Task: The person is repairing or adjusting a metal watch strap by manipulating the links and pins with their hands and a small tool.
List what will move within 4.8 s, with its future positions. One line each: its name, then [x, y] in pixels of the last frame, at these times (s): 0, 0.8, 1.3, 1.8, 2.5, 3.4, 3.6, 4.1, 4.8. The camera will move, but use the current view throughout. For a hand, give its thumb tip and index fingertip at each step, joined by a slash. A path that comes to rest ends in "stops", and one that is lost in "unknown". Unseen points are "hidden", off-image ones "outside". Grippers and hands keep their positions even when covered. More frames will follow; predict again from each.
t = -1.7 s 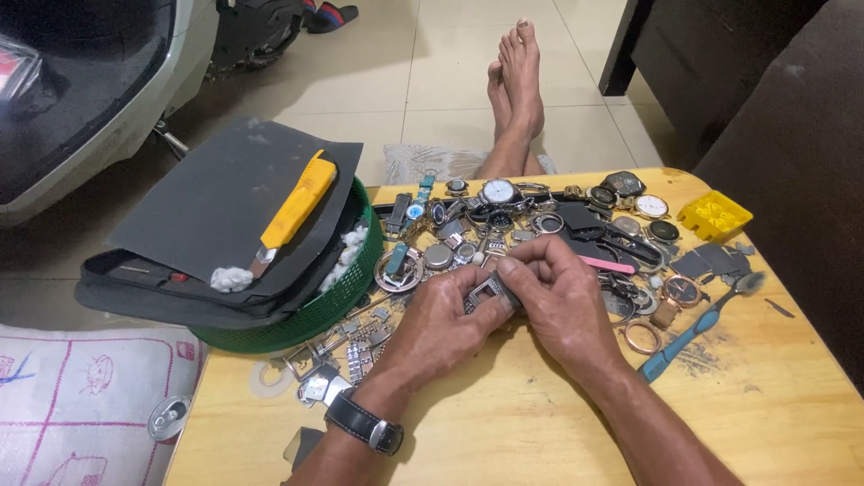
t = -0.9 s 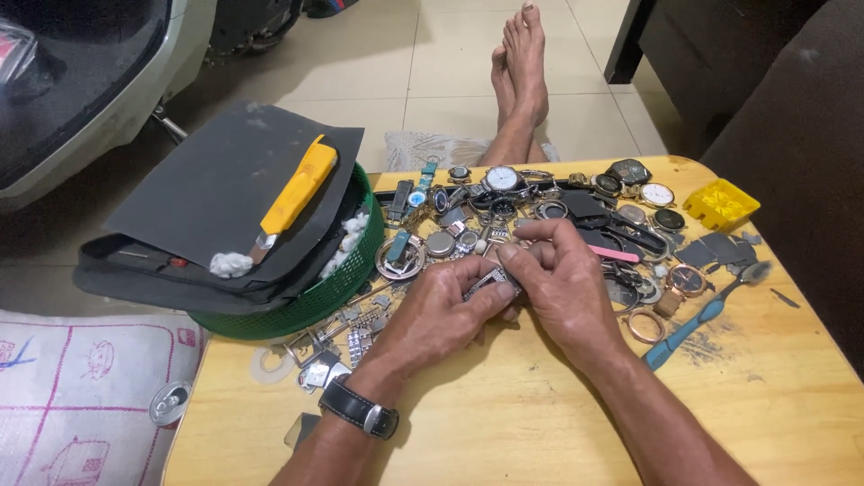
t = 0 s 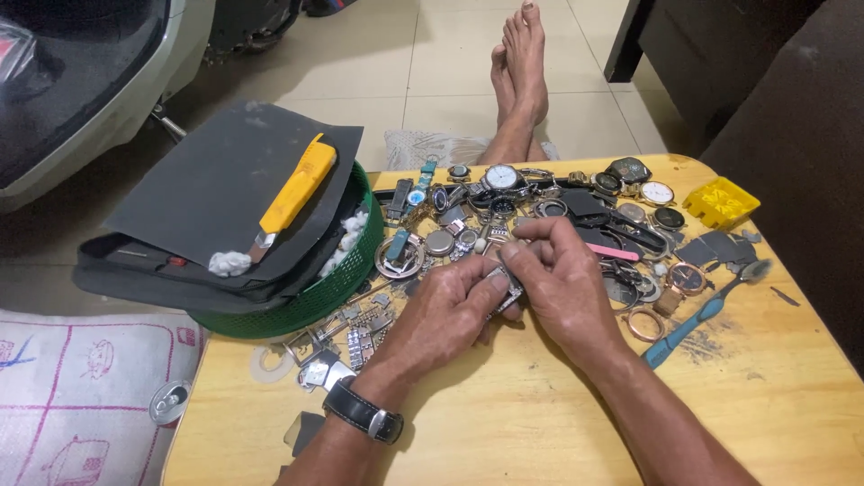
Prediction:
left hand: [501, 279]/[513, 285] [504, 283]/[514, 288] [500, 283]/[512, 291] [499, 280]/[514, 291] [501, 278]/[510, 291] [499, 278]/[508, 290] [499, 279]/[509, 290] [504, 287]/[512, 300] [498, 284]/[503, 308]
right hand: [508, 248]/[514, 233] [518, 242]/[528, 232] [516, 248]/[526, 236] [507, 251]/[523, 233] [517, 242]/[525, 231] [512, 247]/[525, 228] [508, 256]/[519, 231] [521, 241]/[524, 235] [511, 268]/[514, 236]

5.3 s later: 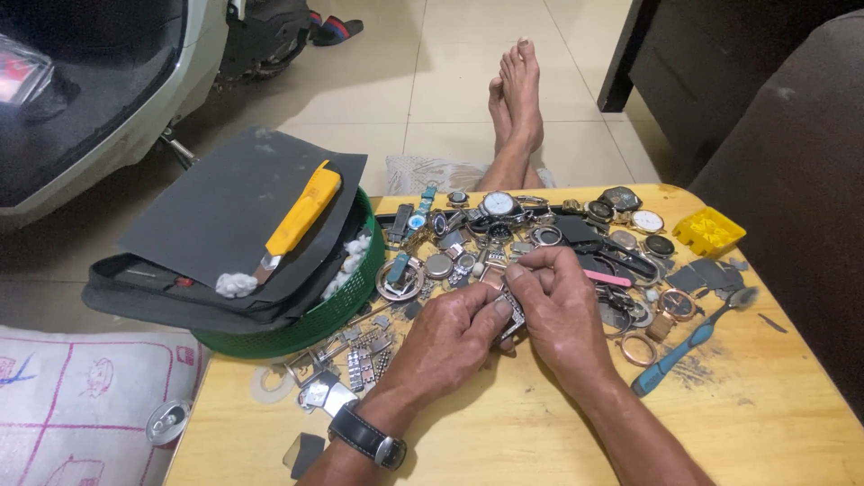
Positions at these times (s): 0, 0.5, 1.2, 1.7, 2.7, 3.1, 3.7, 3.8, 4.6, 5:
silver rectangular studded watch case: [512, 316] [508, 316] [508, 317] [509, 312] [509, 317] [506, 314] [505, 295] [505, 299] [486, 306] [506, 310]
left hand: [504, 309]/[505, 335] [499, 303]/[507, 318] [498, 301]/[508, 314] [499, 304]/[507, 318] [497, 303]/[505, 317] [496, 299]/[504, 316] [490, 294]/[500, 311] [497, 297]/[505, 314] [498, 312]/[502, 322] [498, 312]/[506, 323]

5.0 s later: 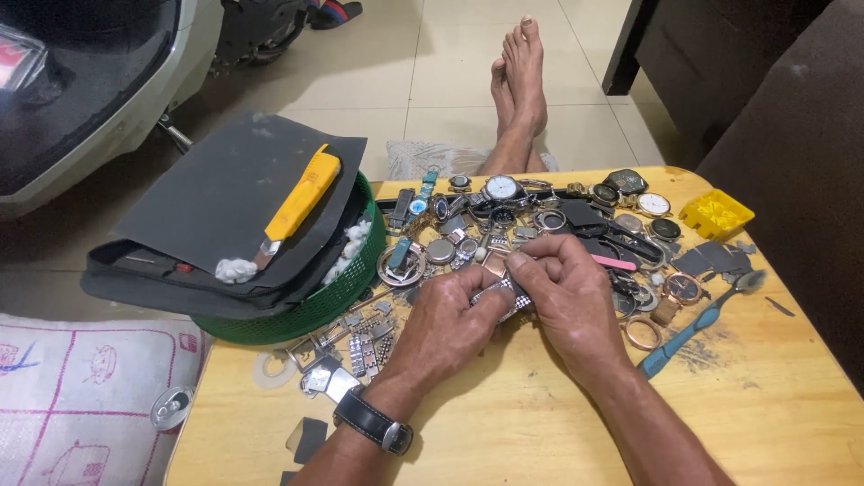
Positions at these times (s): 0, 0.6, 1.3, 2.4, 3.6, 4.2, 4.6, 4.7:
small dark sandpaper piece: [517, 283] [521, 302] hidden [518, 291] [519, 290] [511, 289] [514, 295] [515, 305]
left hand: [500, 299]/[507, 310] [502, 292]/[505, 309] [497, 295]/[505, 308] [497, 294]/[505, 310] [488, 276]/[499, 295] [491, 290]/[504, 300] stops

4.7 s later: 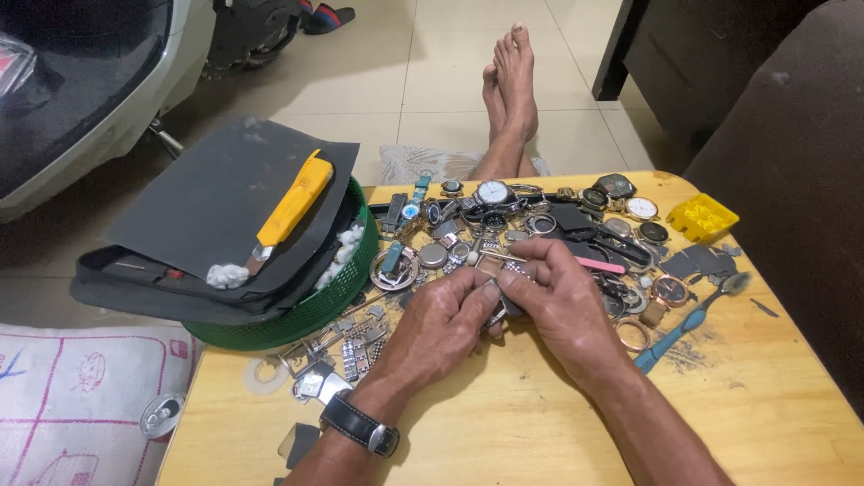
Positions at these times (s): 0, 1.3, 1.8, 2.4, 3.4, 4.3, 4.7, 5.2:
small dark sandpaper piece: [512, 305] [518, 296] [517, 296] [516, 295] [514, 281] [513, 287] [514, 278] [516, 295]
left hand: [490, 288]/[501, 299] [501, 300]/[500, 323] [498, 296]/[504, 307] [495, 293]/[503, 305] [498, 297]/[504, 307] [497, 297]/[503, 311] [498, 297]/[504, 312] [493, 289]/[503, 304]
right hand: [501, 276]/[510, 252] [512, 273]/[507, 263] [502, 271]/[512, 253] [511, 270]/[515, 252] [512, 263]/[518, 254] [518, 264]/[524, 253] [519, 258]/[522, 248] [510, 271]/[513, 251]

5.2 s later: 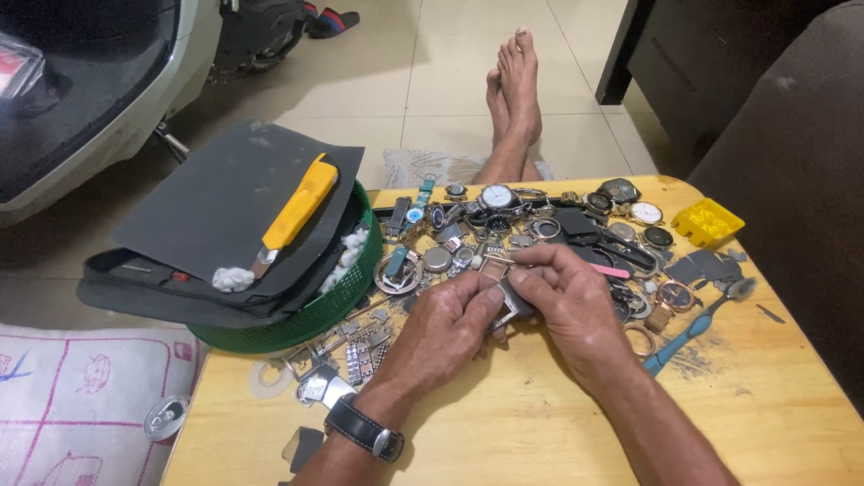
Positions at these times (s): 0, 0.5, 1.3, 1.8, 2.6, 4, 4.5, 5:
left hand: [495, 293]/[505, 308] [496, 299]/[506, 310] [495, 297]/[503, 317] [497, 296]/[503, 314] [495, 299]/[503, 317] [500, 302]/[504, 321] [501, 299]/[508, 317] [500, 301]/[500, 328]
right hand: [513, 275]/[515, 255] [515, 283]/[525, 248] [511, 270]/[523, 256] [509, 270]/[509, 267] [524, 266]/[534, 255] [511, 282]/[521, 255] stops

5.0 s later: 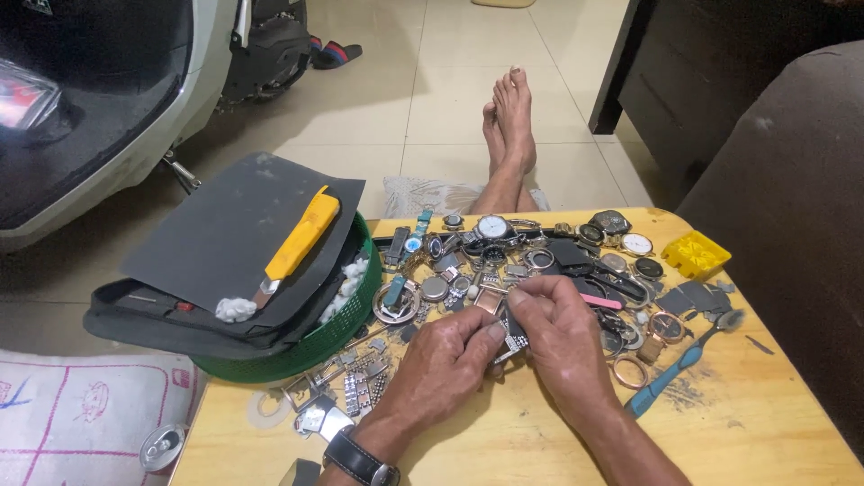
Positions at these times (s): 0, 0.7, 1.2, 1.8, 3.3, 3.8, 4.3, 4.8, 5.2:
right hand: [515, 301]/[515, 290] [507, 311]/[512, 287] [514, 302]/[512, 289] [511, 300]/[513, 289] [521, 297]/[529, 285] [506, 309]/[514, 283] [510, 298]/[516, 289] [505, 310]/[501, 305] [509, 313]/[515, 283]

